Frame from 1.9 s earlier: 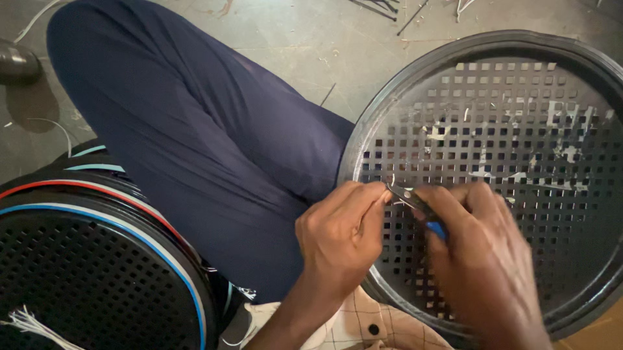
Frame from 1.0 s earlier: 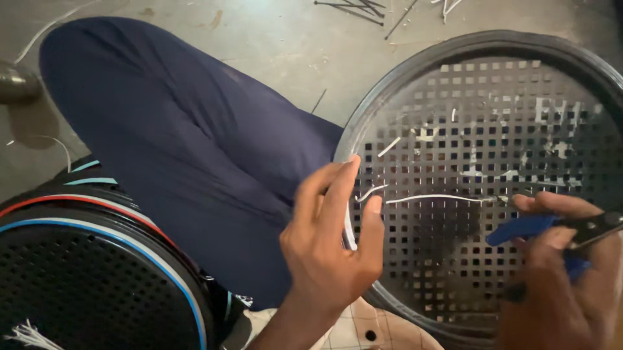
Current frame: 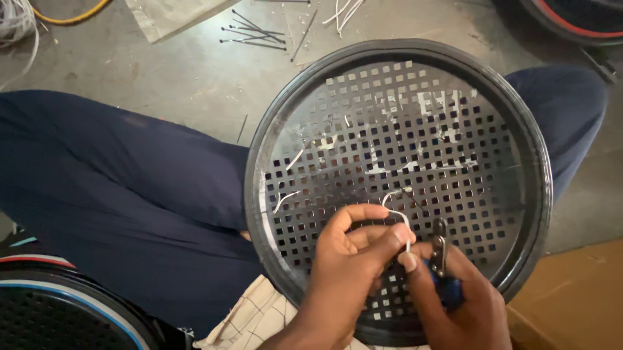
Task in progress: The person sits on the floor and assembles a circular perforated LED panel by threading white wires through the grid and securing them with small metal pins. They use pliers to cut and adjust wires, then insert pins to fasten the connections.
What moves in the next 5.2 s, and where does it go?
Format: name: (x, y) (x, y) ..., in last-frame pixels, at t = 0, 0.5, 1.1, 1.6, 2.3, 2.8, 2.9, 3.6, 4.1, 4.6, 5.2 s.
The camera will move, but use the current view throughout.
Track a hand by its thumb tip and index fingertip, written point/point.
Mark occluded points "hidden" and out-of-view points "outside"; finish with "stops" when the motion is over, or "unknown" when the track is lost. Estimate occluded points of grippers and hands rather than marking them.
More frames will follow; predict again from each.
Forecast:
blue-handled pliers: (441, 264) (446, 274) (421, 278) (417, 277) (437, 279) (439, 262) (434, 268) (436, 264) (431, 246) (436, 258) (546, 221)
long white wire: (399, 214) (386, 216) (386, 216) (383, 216) (381, 213) (389, 220) (394, 221) (382, 219) (389, 205) (399, 231) (402, 219)
left hand: (401, 230)/(391, 217) (387, 230)/(393, 236) (389, 230)/(399, 234) (386, 226)/(395, 230) (382, 222)/(394, 228) (395, 252)/(384, 240) (393, 264)/(386, 246) (378, 265)/(383, 233) (406, 235)/(406, 220) (420, 249)/(406, 231) (401, 227)/(409, 225)
right hand: (410, 265)/(416, 256) (425, 270)/(422, 266) (415, 289)/(423, 260) (412, 290)/(419, 262) (415, 281)/(422, 270) (413, 258)/(418, 251) (411, 263)/(416, 252) (422, 263)/(429, 248) (429, 263)/(437, 221) (427, 263)/(438, 259) (526, 225)/(517, 217)

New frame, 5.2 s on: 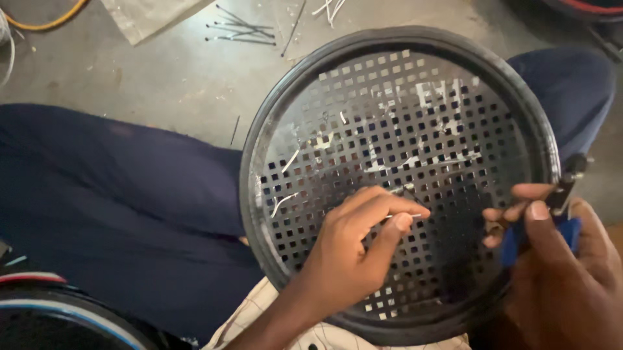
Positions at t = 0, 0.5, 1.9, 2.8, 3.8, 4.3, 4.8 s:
round black perforated panel: (400, 184) (400, 184) (400, 184) (400, 184) (422, 202) (420, 213) (406, 216)
blue-handled pliers: (553, 206) (526, 205) (448, 241) (497, 187) (500, 195) (505, 176) (506, 192)
long white wire: (401, 215) (403, 199) (418, 215) (367, 214) (385, 250) stops
left hand: (400, 223)/(409, 221) (409, 216)/(411, 209) (429, 229)/(409, 230) (342, 234)/(336, 227) (299, 161)/(291, 147) (291, 166)/(285, 155) (296, 98)/(292, 79)
right hand: (532, 212)/(523, 203) (505, 214)/(516, 173) (441, 251)/(439, 223) (429, 235)/(435, 223) (482, 209)/(518, 188) (478, 151)/(488, 136) (467, 156)/(481, 149)

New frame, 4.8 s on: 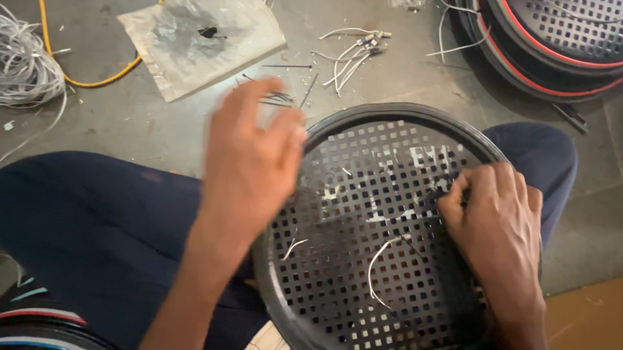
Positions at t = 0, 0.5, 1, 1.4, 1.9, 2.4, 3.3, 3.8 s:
round black perforated panel: (397, 241) (394, 243) (398, 238) (398, 237) (396, 228) (390, 234) (392, 234) (382, 229)
blue-handled pliers: (478, 217) (475, 232) (479, 228) (481, 223) (421, 165) (408, 168) (409, 165) (403, 161)
left hand: (300, 136)/(296, 121) (338, 175)/(343, 162) (316, 124)/(306, 107) (296, 148)/(300, 145) (256, 261)/(257, 262) (322, 253)/(315, 238) (227, 188)/(178, 150) (357, 260)/(358, 247)
right hand: (452, 188)/(464, 182) (496, 108)/(514, 84) (471, 220)/(496, 197) (461, 234)/(494, 210) (412, 173)/(426, 144) (403, 180)/(407, 149) (402, 180)/(408, 144) (479, 213)/(484, 215)

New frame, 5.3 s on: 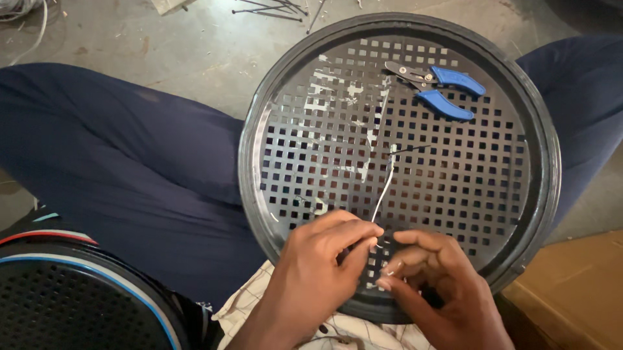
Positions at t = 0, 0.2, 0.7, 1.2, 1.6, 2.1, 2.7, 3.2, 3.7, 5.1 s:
short white wire lead: hidden (375, 281) (380, 269) (374, 278) (380, 255) (376, 270) (378, 271) (377, 267) (373, 270) (376, 261)
left hand: (372, 242)/(376, 229) (368, 250)/(379, 235) (383, 258)/(382, 238) (365, 257)/(379, 236) (380, 263)/(387, 238) (375, 254)/(381, 236) (369, 259)/(375, 225) (368, 247)/(379, 223) (378, 239)/(379, 229) (366, 235)/(371, 218)
right hand: (390, 285)/(401, 236) (389, 271)/(402, 229) (394, 273)/(420, 234) (391, 285)/(410, 245) (389, 273)/(417, 237) (406, 255)/(407, 232) (403, 250)/(404, 235) (404, 255)/(400, 249) (413, 262)/(422, 245) (398, 283)/(402, 246)

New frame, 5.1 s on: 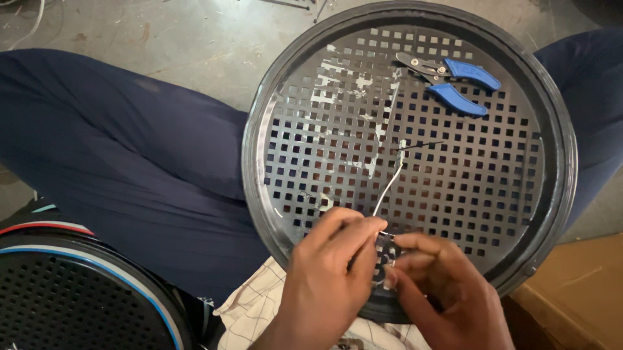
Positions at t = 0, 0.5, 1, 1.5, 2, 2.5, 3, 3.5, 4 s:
left hand: (373, 237)/(380, 219) (374, 250)/(382, 231) (379, 246)/(379, 232) (378, 248)/(379, 234) (376, 260)/(383, 235) (384, 268)/(382, 232) (381, 261)/(381, 222) (376, 261)/(378, 224) (379, 260)/(376, 222)
right hand: (401, 284)/(407, 247) (398, 262)/(396, 246) (395, 257)/(393, 245) (403, 255)/(398, 248) (403, 255)/(402, 243) (402, 257)/(399, 244) (411, 263)/(403, 245) (407, 262)/(426, 222) (405, 263)/(421, 234)

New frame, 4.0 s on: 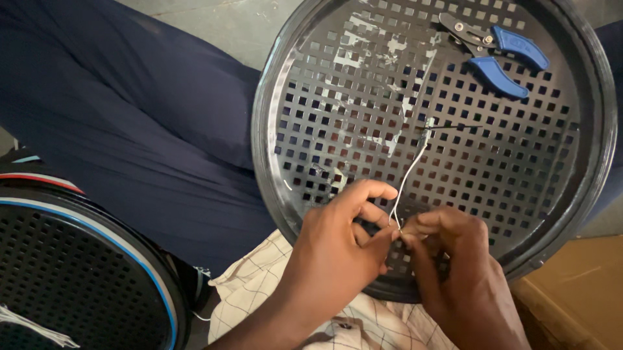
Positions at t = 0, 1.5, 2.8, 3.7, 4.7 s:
left hand: (391, 237)/(392, 197) (404, 234)/(403, 200) (401, 222)/(398, 217) (409, 229)/(394, 236) (416, 235)/(398, 233)
right hand: (413, 244)/(436, 216) (418, 233)/(415, 223) (419, 230)/(413, 228) (419, 223)/(417, 232) (422, 224)/(416, 227)

